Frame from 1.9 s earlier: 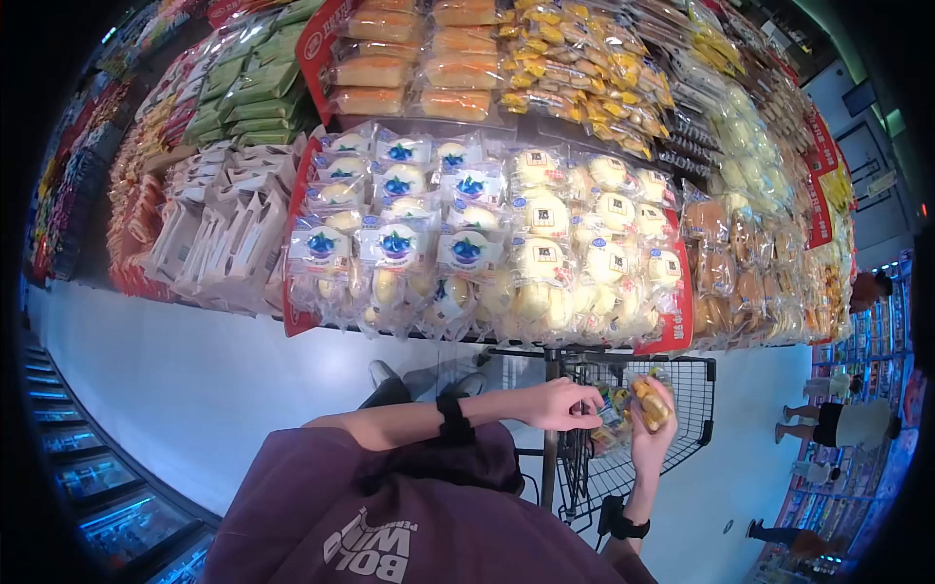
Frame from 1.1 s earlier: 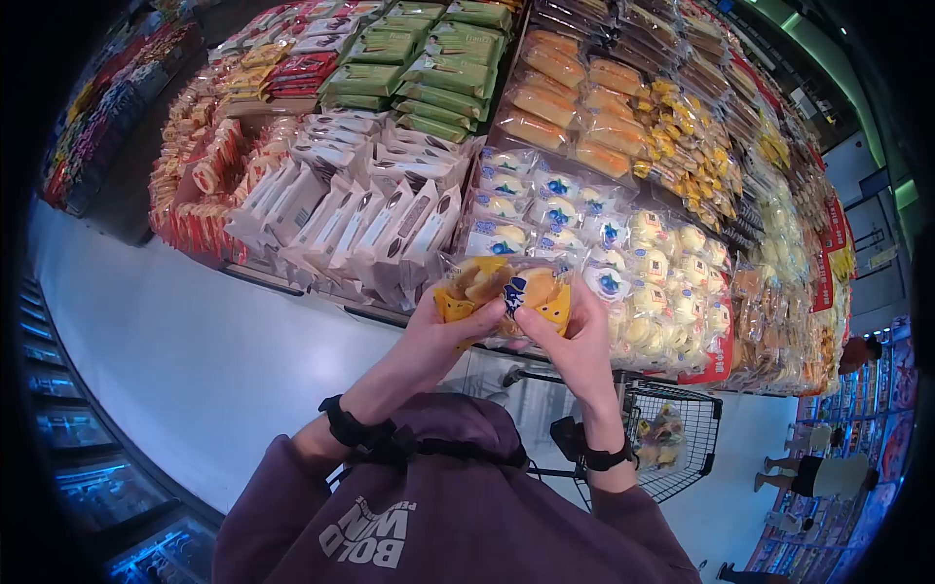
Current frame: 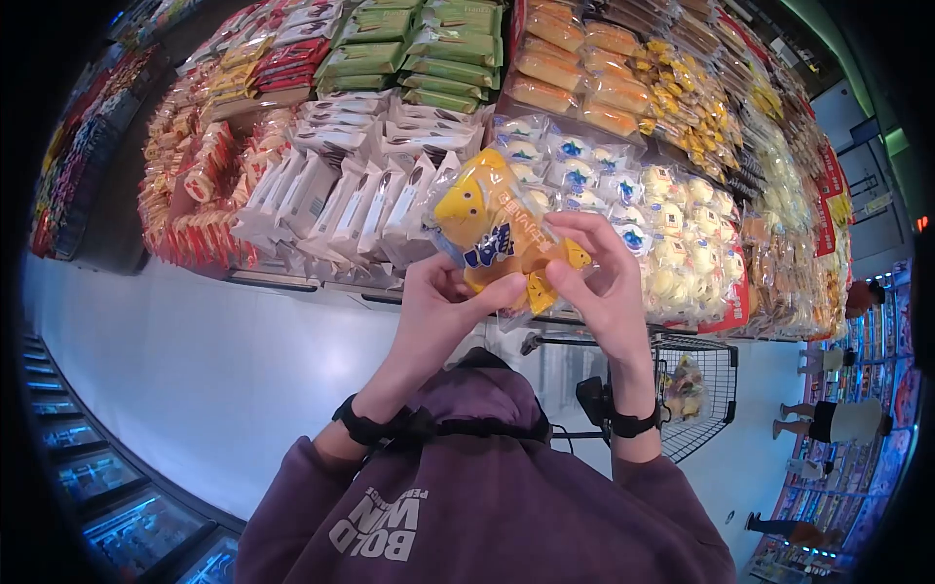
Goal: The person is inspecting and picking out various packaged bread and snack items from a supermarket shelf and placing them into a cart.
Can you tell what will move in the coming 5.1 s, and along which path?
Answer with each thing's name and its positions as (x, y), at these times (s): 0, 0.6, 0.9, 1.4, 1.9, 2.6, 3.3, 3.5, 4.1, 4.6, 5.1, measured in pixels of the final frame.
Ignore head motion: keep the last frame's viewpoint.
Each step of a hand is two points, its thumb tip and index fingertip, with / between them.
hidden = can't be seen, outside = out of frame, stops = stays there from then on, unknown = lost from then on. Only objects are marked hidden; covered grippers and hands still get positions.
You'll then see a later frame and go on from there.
yellow snack cake packet: (500, 234) (523, 239) (541, 245) (540, 261) (511, 300) (520, 266) (524, 285) (521, 266) (590, 272) (679, 249) (706, 98)
left hand: (517, 287)/(508, 263) (529, 278)/(520, 267) (522, 276)/(516, 260) (520, 289)/(512, 255) (512, 299)/(507, 274) (522, 266)/(521, 257) (540, 291)/(528, 267) (540, 274)/(528, 256) (619, 261)/(612, 245) (675, 226)/(675, 246) (694, 210)/(689, 231)
right hand: (544, 268)/(552, 219) (565, 266)/(579, 222) (588, 275)/(595, 229) (582, 281)/(589, 247) (558, 305)/(566, 291) (588, 264)/(594, 234) (587, 266)/(588, 234) (579, 291)/(587, 256) (630, 308)/(660, 246) (724, 251)/(727, 193) (722, 113)/(723, 89)

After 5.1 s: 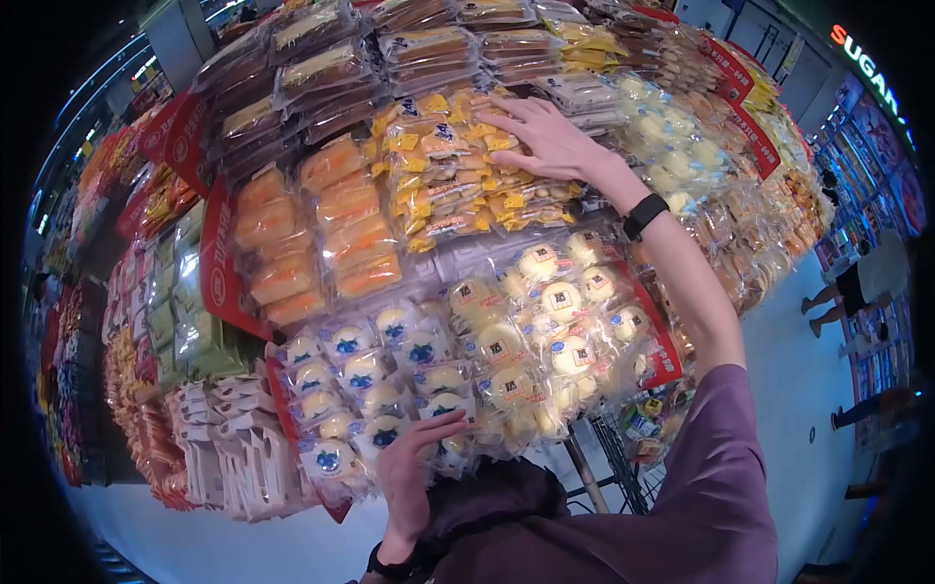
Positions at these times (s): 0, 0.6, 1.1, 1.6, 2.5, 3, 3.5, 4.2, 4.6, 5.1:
yellow snack cake packet: (497, 124) (482, 118) (516, 120) (516, 120) hidden hidden hidden hidden hidden hidden
left hand: (409, 446)/(457, 428) (399, 443)/(446, 419) (434, 456)/(477, 441) (431, 456)/(472, 444) (434, 546)/(435, 544) outside (613, 532)/(619, 513) (612, 449)/(620, 433) stops
right hand: (497, 153)/(484, 113) (484, 141)/(473, 96) (378, 181)/(382, 161) (379, 180)/(369, 155) (588, 484)/(599, 468) (586, 502)/(597, 494) (586, 506)/(594, 489) (684, 419)/(686, 421) (688, 412)/(689, 413) (692, 410)/(695, 409)

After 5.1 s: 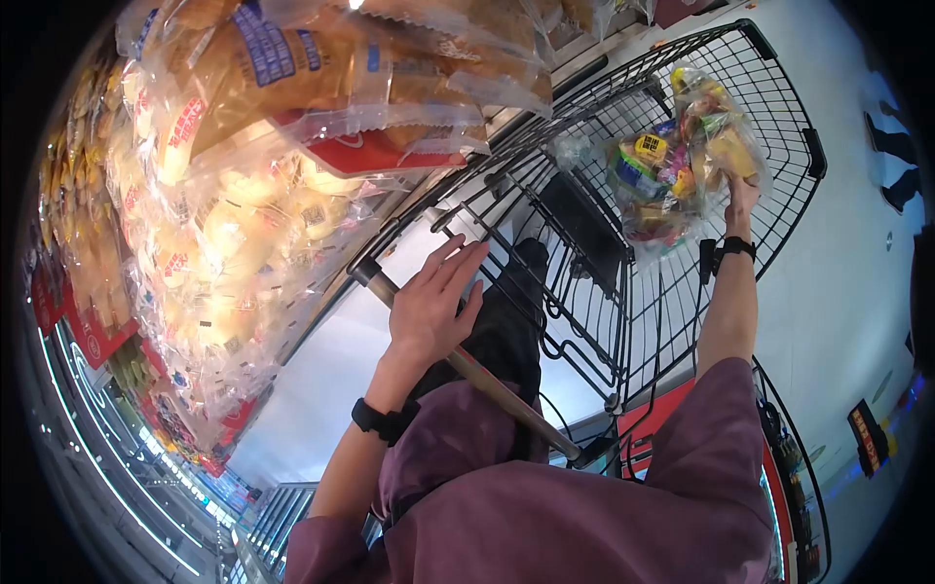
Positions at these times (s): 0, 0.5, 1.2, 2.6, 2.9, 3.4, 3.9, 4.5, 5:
thick toast slice in clear wrapper: (733, 155) (733, 188) (345, 411) (201, 462) (195, 456) (169, 466) (168, 451) (131, 435) (102, 423)
left hand: (477, 281)/(487, 247) (473, 289)/(476, 253) (314, 410)/(332, 377) (207, 465)/(204, 445) (202, 477)/(192, 446) (184, 488)/(172, 453) (183, 451)/(162, 426) (160, 449)/(155, 415) (123, 422)/(127, 406)
right hand: (728, 160)/(736, 159) (735, 197)/(748, 188) (352, 437)/(359, 393) (190, 490)/(195, 461) (203, 480)/(219, 455) (175, 505)/(219, 495) (201, 491)/(170, 461) (133, 489)/(95, 415) (122, 461)/(65, 443)

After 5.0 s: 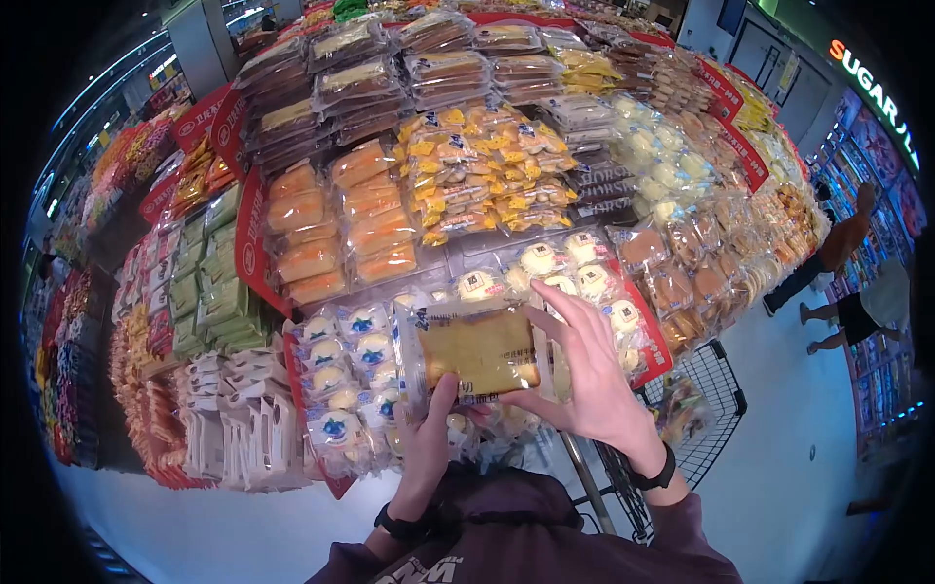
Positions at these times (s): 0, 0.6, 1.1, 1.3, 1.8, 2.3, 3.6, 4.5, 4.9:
thick toast slice in clear wrapper: (475, 352) (429, 348) (406, 349) (391, 358) (423, 183) (375, 185) (267, 115) (282, 107) hidden
left hand: (445, 377)/(465, 373) (416, 373)/(409, 346) (410, 371)/(404, 346) (415, 377)/(408, 353) (360, 394)/(383, 361) (349, 375)/(367, 356) (324, 372)/(336, 365) (501, 449)/(508, 440) (608, 459)/(629, 451)
right hand: (517, 396)/(537, 304) (478, 384)/(469, 285) (461, 388)/(438, 307) (435, 400)/(391, 325) (479, 186)/(426, 156) (427, 195)/(403, 177) (264, 132)/(264, 109) (628, 411)/(633, 406) (584, 482)/(590, 477)

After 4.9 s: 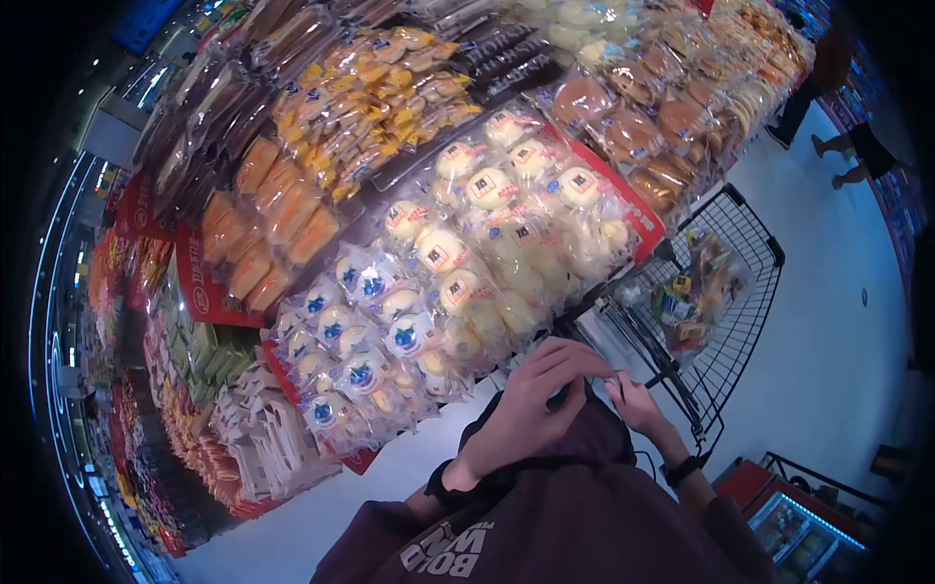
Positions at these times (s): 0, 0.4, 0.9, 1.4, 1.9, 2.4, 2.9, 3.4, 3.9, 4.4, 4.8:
orange bread roll in clear wrapper: hidden hidden hidden hidden (717, 292) (715, 330) (498, 429) (364, 450) (344, 439) (351, 455) (334, 441)
left hand: (585, 380)/(607, 367) (634, 379)/(632, 370) (629, 355)/(620, 344) (628, 348)/(624, 343) (633, 347)/(626, 342) (640, 362)/(634, 353) (500, 435)/(493, 398) (356, 461)/(349, 434) (327, 453)/(328, 430) (337, 455)/(320, 420) (328, 465)/(313, 428)
right hand: (609, 388)/(616, 380) (637, 384)/(635, 374) (709, 307)/(709, 303) (707, 299)/(722, 269) (708, 299)/(721, 279) (705, 330)/(703, 313) (487, 385)/(487, 372) (388, 461)/(383, 417) (366, 458)/(362, 420) (350, 454)/(346, 398) (350, 438)/(361, 416)

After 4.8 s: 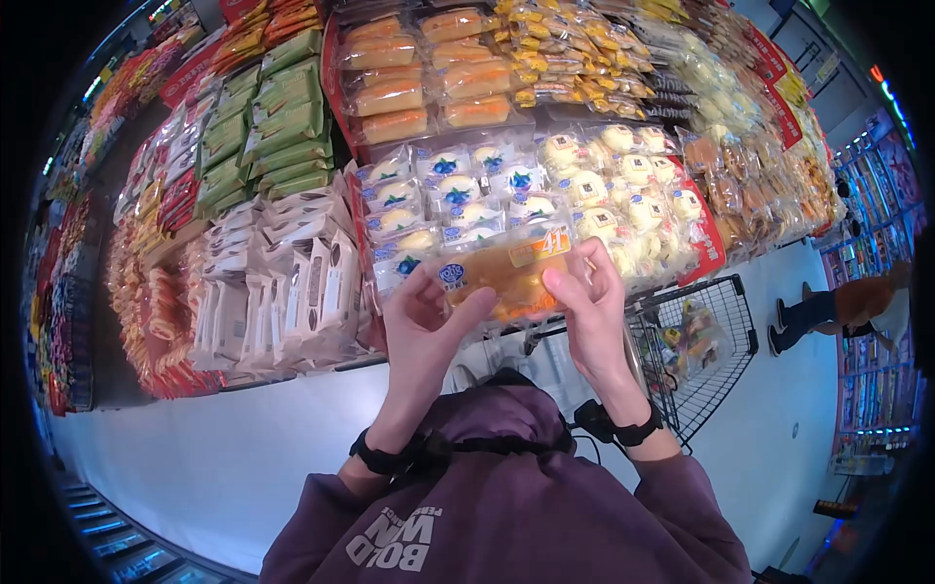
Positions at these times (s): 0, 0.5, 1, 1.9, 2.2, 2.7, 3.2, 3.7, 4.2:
orange bread roll in clear wrapper: (507, 277) (540, 310) (556, 260) (568, 249) (569, 242) (570, 231) (571, 225) (586, 224) (585, 227)
left hand: (494, 300)/(471, 256) (537, 322)/(529, 291) (558, 279)/(542, 240) (574, 273)/(548, 228) unknown
right hand: (544, 276)/(559, 260) (610, 244)/(613, 239) (539, 121)/(539, 106) (372, 77)/(340, 36) (354, 78)/(353, 30) (375, 38)/(376, 24) (435, 28)/(440, 21) (453, 24)/(450, 26) (465, 43)/(457, 39)

